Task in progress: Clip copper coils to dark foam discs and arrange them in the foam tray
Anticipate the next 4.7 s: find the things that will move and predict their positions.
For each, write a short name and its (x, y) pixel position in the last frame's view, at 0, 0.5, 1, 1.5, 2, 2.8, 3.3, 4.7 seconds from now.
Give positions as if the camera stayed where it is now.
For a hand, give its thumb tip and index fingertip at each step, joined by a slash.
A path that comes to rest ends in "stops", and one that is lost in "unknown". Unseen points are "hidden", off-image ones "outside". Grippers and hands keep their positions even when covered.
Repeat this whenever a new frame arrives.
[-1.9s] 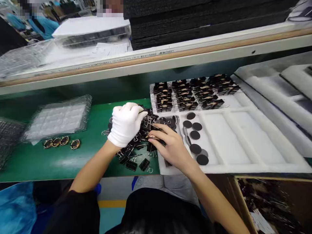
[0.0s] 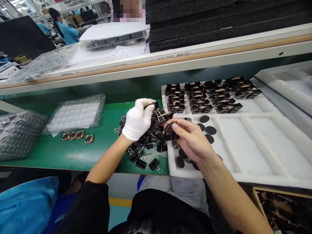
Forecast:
copper ring: (169, 125) (175, 127) (242, 133) (240, 141) stops
dark foam disc: (171, 129) (177, 130) (244, 135) (242, 140) stops
black binder clip: (171, 136) (177, 137) (247, 143) (249, 147) stops
black binder clip: (155, 105) (151, 105) (156, 102) (158, 105) (155, 113) (154, 118) (162, 121) (173, 116)
left hand: (152, 105)/(151, 102) (148, 107)/(145, 104) (153, 104)/(152, 100) (158, 107)/(154, 104) (156, 117)/(161, 111) (156, 122)/(164, 114) (157, 114)/(161, 118) (160, 112)/(158, 97)
right hand: (171, 124)/(168, 123) (176, 126)/(173, 124) (236, 130)/(241, 132) (165, 131)/(176, 107) (163, 121)/(160, 119) (162, 125)/(159, 122) (163, 126)/(159, 125) (169, 116)/(169, 114)

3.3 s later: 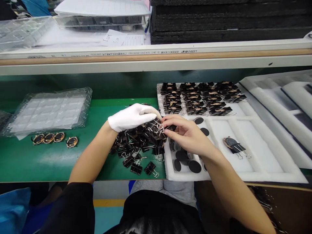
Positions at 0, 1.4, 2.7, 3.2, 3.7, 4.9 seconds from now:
copper ring: (229, 142) (229, 142) (229, 142) (229, 142) (229, 142) (224, 139)
dark foam disc: (231, 142) (231, 142) (231, 142) (231, 142) (231, 142) (224, 142)
black binder clip: (163, 125) (176, 120) (180, 120) (187, 119) (194, 129) (187, 127)
left hand: (158, 117)/(161, 121) (164, 115)/(160, 97) (163, 118)/(165, 118) (152, 119)/(146, 121) (184, 137)/(183, 120) (179, 130)/(180, 122)
right hand: (164, 130)/(160, 128) (171, 119)/(170, 117) (176, 125)/(177, 116) (197, 113)/(190, 118) (189, 133)/(189, 127) (218, 140)/(216, 135)

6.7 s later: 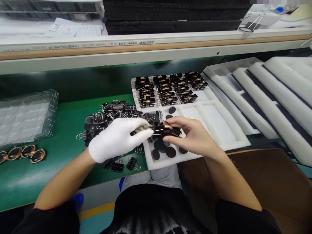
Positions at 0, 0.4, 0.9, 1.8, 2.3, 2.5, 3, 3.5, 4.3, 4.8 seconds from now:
copper ring: (167, 128) (170, 132) (175, 129) (206, 87) (201, 88) hidden hidden hidden hidden hidden
dark foam disc: (167, 132) (171, 135) (176, 132) hidden hidden hidden hidden hidden hidden hidden
black binder clip: (175, 131) (180, 135) (185, 132) (210, 87) (205, 89) hidden hidden hidden hidden hidden
black binder clip: (158, 129) (161, 135) (167, 129) (200, 89) (197, 90) hidden hidden hidden hidden hidden
copper ring: (38, 155) (38, 155) (38, 155) (38, 155) (38, 155) (38, 155) (47, 159) (107, 143) (141, 145) (151, 130)
dark foam disc: hidden hidden hidden hidden hidden hidden (180, 131) (148, 140) (143, 148) (153, 132)
left hand: (151, 131)/(149, 129) (155, 137)/(150, 140) (168, 130)/(154, 136) unknown
right hand: (163, 137)/(163, 128) (169, 141)/(169, 139) (174, 137)/(174, 135) (203, 90)/(204, 86) (202, 90)/(203, 87) unknown

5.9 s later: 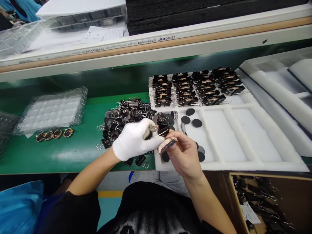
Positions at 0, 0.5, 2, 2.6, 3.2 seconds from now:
copper ring: (166, 144) (166, 139) (155, 133) (158, 141) (170, 139)
dark foam disc: (168, 146) (167, 142) (157, 133) (157, 142) (170, 141)
black binder clip: (163, 129) (165, 128) (156, 144) (165, 148) (183, 141)
black binder clip: hidden hidden (144, 119) (154, 123) (155, 141)
left hand: (158, 135)/(154, 131) (156, 131)/(157, 127) (136, 116)/(126, 130) (153, 129)/(137, 135) (148, 150)/(132, 148)
right hand: (167, 144)/(165, 139) (170, 138)/(169, 135) (155, 131)/(150, 130) (154, 142)/(149, 136) (168, 143)/(165, 141)

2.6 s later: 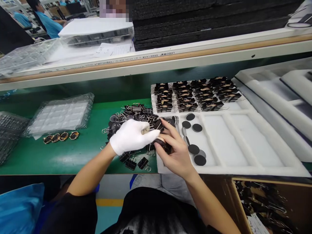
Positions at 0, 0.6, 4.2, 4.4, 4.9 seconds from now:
copper ring: (161, 141) (172, 140) hidden hidden hidden
dark foam disc: (160, 144) (172, 143) hidden hidden hidden
black binder clip: (167, 149) (184, 143) hidden hidden hidden
black binder clip: (157, 125) (158, 143) hidden hidden hidden
copper ring: (74, 136) (74, 136) (87, 137) (89, 136) (96, 137)
dark foam disc: hidden hidden (172, 147) (163, 155) (151, 142)
left hand: (157, 131)/(141, 136) (151, 151)/(136, 150) (90, 141)/(88, 136) (91, 139)/(93, 137) (104, 138)/(102, 141)
right hand: (157, 143)/(153, 138) (170, 144)/(167, 142) (174, 147)/(172, 141) (165, 156)/(162, 151) (152, 143)/(153, 137)

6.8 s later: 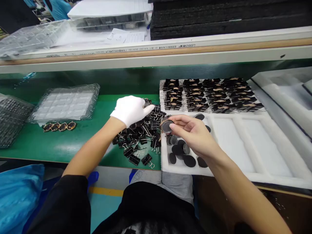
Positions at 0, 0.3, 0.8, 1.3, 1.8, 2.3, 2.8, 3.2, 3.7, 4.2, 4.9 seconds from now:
copper ring: (166, 125) (169, 125) (168, 143) (175, 138) (179, 132) (176, 133) (189, 129) (177, 136) (187, 140) (184, 148) (190, 145)
dark foam disc: (168, 127) (170, 125) (169, 143) (176, 138) (181, 132) (178, 133) (190, 130) (178, 139) (189, 141) (185, 152) (191, 148)
black binder clip: (148, 105) (148, 108) (160, 132) (164, 131) (168, 133) (168, 134) (185, 139) (172, 144) (180, 141) (181, 158) (183, 152)
black binder clip: hidden hidden hidden hidden hidden hidden hidden (173, 126) (173, 129) (177, 133) (173, 139)
left hand: (152, 107)/(138, 113) (145, 101)/(136, 111) (159, 139)/(140, 135) (157, 136)/(143, 135) (157, 133)/(148, 138) (158, 136)/(152, 141) (150, 99)/(143, 100) (172, 116)/(164, 127) (171, 135)/(155, 134) (170, 139)/(159, 136) (168, 144)/(151, 141)
right hand: (167, 126)/(166, 122) (170, 124)/(167, 121) (166, 144)/(162, 137) (176, 136)/(173, 130) (180, 130)/(179, 123) (175, 133)/(175, 127) (188, 125)/(184, 127) (176, 140)/(174, 134) (184, 139)/(181, 135) (181, 152)/(177, 148) (184, 148)/(180, 145)

